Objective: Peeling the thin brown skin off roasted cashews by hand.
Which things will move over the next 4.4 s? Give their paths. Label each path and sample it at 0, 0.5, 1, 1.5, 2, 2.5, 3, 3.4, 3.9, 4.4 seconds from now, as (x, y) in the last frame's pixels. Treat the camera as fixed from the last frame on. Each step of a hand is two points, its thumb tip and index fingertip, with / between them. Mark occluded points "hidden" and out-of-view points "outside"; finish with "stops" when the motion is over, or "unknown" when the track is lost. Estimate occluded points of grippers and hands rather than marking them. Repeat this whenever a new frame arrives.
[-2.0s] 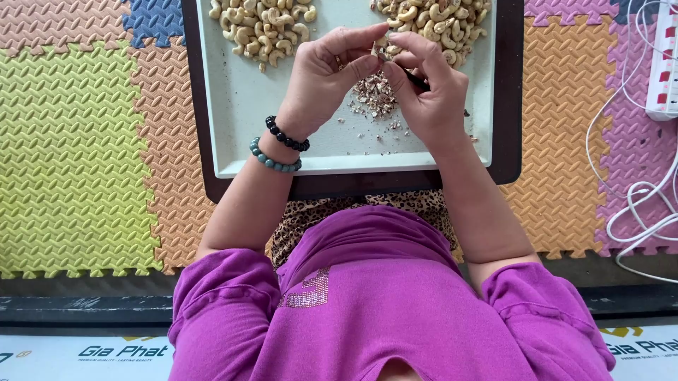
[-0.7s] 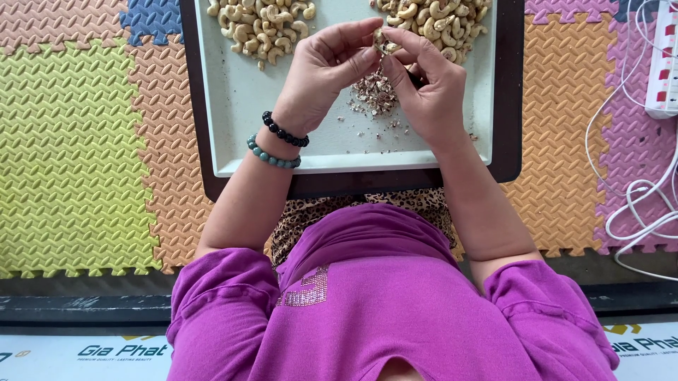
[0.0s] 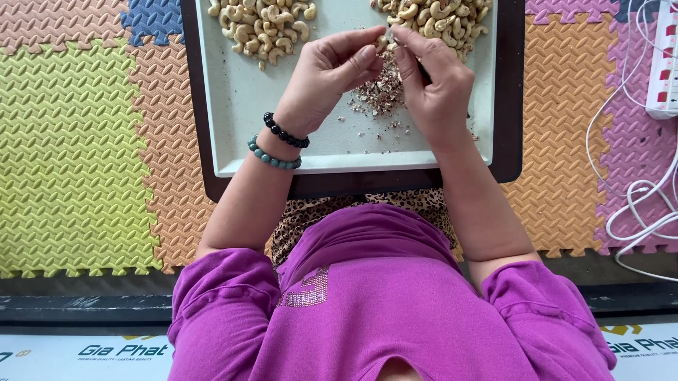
left hand: (372, 55)/(380, 30) (371, 51)/(374, 16) (378, 61)/(387, 31) (379, 64)/(385, 33) (377, 59)/(385, 49) (376, 60)/(384, 32) (378, 61)/(384, 34) (379, 63)/(382, 38) (384, 69)/(383, 38) (382, 66)/(372, 38)
right hand: (397, 49)/(397, 30) (384, 65)/(382, 50) (383, 67)/(387, 41) (385, 66)/(389, 44) (386, 59)/(385, 42) (392, 61)/(397, 35) (396, 55)/(398, 39) (388, 62)/(388, 47) (385, 67)/(394, 46) (397, 57)/(402, 35)

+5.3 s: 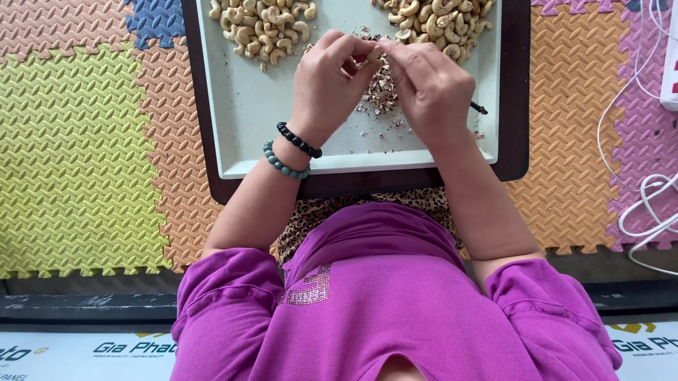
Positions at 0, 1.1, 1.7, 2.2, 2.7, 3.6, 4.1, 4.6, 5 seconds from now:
small black-handled knife: (426, 78) (448, 62) (431, 76) stops
left hand: (377, 61)/(371, 54) (365, 22)/(370, 14) (381, 44)/(392, 21) (377, 53)/(385, 28) (375, 53)/(380, 31) (379, 53)/(384, 31) (375, 50)/(383, 29) (375, 50)/(383, 34) (373, 43)/(387, 25)
right hand: (388, 52)/(386, 40) (425, 36)/(440, 8) (397, 56)/(402, 33) (394, 62)/(397, 43) (395, 60)/(395, 40) (396, 59)/(397, 39) (395, 60)/(398, 39) (398, 52)/(397, 42) (396, 58)/(397, 35)

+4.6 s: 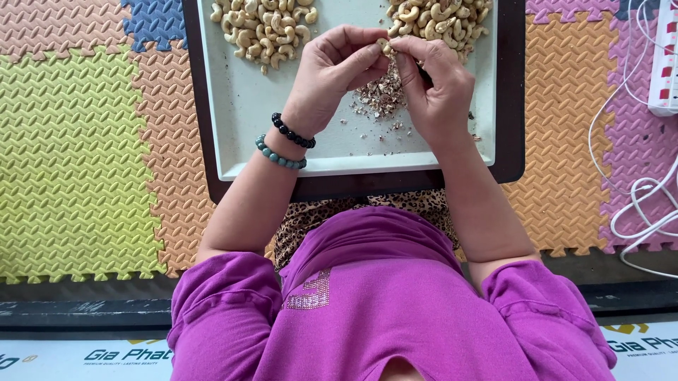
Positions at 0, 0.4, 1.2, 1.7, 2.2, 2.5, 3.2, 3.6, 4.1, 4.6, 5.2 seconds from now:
left hand: (374, 52)/(381, 36) (372, 45)/(386, 28) (379, 54)/(389, 41) (379, 52)/(386, 44) (388, 59)/(386, 28) (387, 58)/(386, 30) (385, 57)/(386, 29) (386, 64)/(389, 34) (385, 61)/(390, 37) stops

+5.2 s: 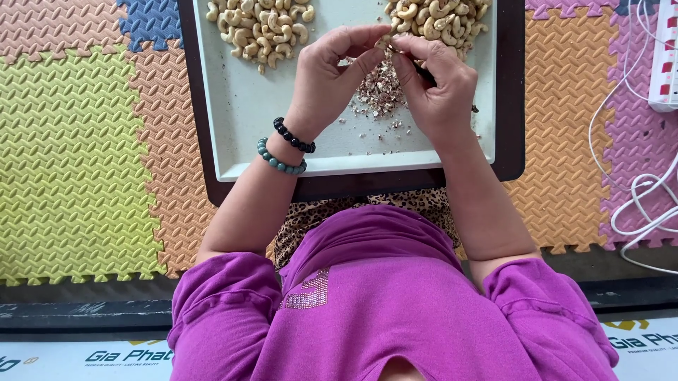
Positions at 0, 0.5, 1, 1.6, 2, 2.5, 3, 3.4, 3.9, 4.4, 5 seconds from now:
small black-handled knife: (425, 75) (425, 79) (426, 79) (425, 78) (428, 79) (422, 80) (420, 79) (421, 77) (421, 79) (420, 74) (445, 73)
left hand: (382, 58)/(386, 30) (379, 61)/(388, 46) (373, 57)/(388, 47) (373, 55)/(389, 49) (381, 59)/(387, 40) (384, 65)/(382, 37) (385, 71)/(380, 48) (384, 66)/(381, 40) (386, 72)/(382, 51) (386, 67)/(382, 51) (307, 22)/(299, 3)
right hand: (393, 58)/(397, 39) (396, 56)/(397, 42) (396, 57)/(395, 45) (399, 54)/(396, 41) (397, 58)/(395, 44) (386, 66)/(392, 42) (390, 60)/(390, 42) (390, 66)/(395, 43) (390, 63)/(386, 46) (393, 60)/(395, 42) (421, 42)/(423, 28)

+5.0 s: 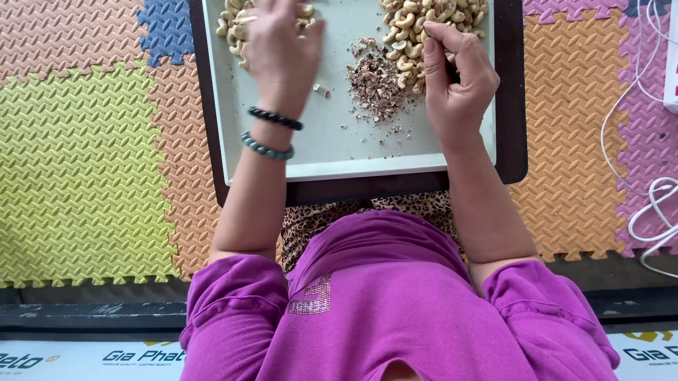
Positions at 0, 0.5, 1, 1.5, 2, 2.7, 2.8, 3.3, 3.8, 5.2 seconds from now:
small black-handled knife: (451, 71) (446, 71) (426, 71) (427, 71) (430, 74) (442, 71) (447, 72) (456, 75) (453, 71) (422, 77)
cashew nut: hidden hidden (388, 34) (389, 43) (384, 41) (379, 32) (357, 18) hidden hidden hidden
left hand: (315, 24)/(307, 5) (389, 26)/(397, 5) (378, 53)/(385, 20) (379, 56)/(388, 36) (371, 41)/(381, 22) (374, 39)/(372, 40) (357, 26)/(352, 21) outside (380, 13)/(384, 4) (372, 45)/(381, 25)
right hand: (427, 41)/(429, 26) (421, 43)/(423, 28) (398, 53)/(399, 34) (395, 52)/(394, 38) (401, 52)/(400, 33) (413, 44)/(416, 28) (420, 43)/(423, 27) (431, 42)/(437, 29) (429, 43)/(435, 27) (393, 61)/(389, 44)

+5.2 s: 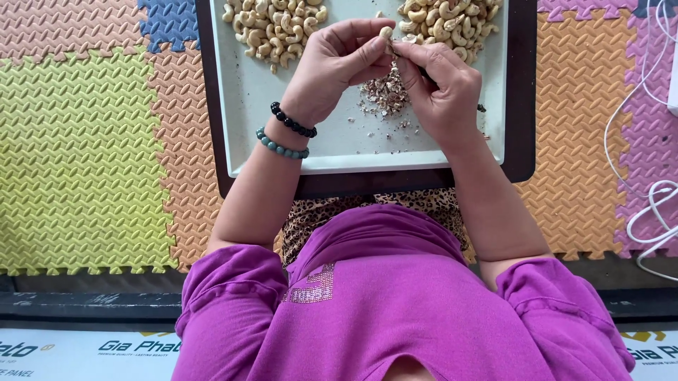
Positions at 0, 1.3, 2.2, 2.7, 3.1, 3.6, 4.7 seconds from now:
cashew nut: (386, 36) (383, 37) (389, 51) (390, 59) (389, 55) stops
left hand: (379, 44)/(388, 25) (380, 50)/(384, 22) (386, 72)/(391, 34) (384, 74)/(387, 56) (382, 70)/(386, 47) (385, 68)/(393, 36) (387, 74)/(389, 39)
right hand: (400, 60)/(396, 44) (403, 53)/(406, 30) (391, 65)/(399, 35) (390, 69)/(395, 42) (400, 56)/(396, 38) (394, 69)/(402, 36) (394, 72)/(401, 46)

